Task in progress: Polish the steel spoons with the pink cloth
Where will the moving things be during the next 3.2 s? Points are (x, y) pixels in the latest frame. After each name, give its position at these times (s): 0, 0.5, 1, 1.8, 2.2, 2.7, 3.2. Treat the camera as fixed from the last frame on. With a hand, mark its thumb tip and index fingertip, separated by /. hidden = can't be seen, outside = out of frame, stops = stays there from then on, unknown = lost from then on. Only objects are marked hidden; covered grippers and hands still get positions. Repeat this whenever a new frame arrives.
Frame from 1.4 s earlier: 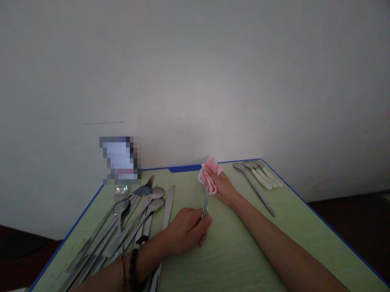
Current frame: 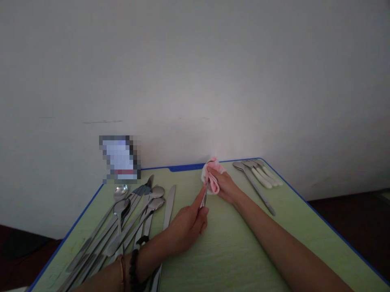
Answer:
steel spoon: (206, 190) (208, 192) (209, 193) (213, 197) (212, 196) stops
left hand: (207, 210)/(206, 186) (208, 214)/(208, 189) (208, 213)/(211, 190) (207, 223)/(214, 191) stops
right hand: (206, 167)/(207, 169) (208, 165)/(208, 167) (216, 159)/(212, 167) (213, 161)/(214, 170) (210, 165)/(213, 172) (216, 159)/(211, 169) (206, 167)/(207, 171)

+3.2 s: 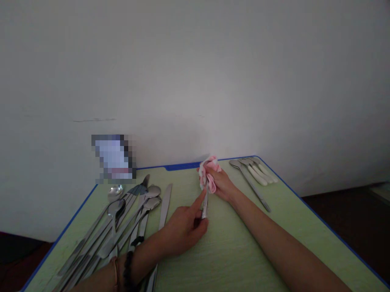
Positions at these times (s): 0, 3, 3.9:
left hand: (205, 221)/(208, 188) (207, 214)/(208, 187) (208, 214)/(209, 188)

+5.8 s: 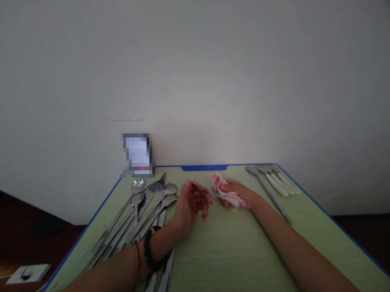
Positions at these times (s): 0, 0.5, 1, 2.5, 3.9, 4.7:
pink and white cloth: (227, 193) (227, 203) stops
left hand: (191, 178)/(203, 190) (201, 182)/(203, 198) (203, 181)/(199, 189) (208, 184)/(210, 194) (198, 177)/(198, 175) (208, 183)/(207, 191)
right hand: (220, 185)/(218, 191) (218, 202)/(218, 203) (214, 193)/(218, 200) (217, 194)/(217, 200) (220, 196)/(214, 195) (214, 196)/(216, 201)

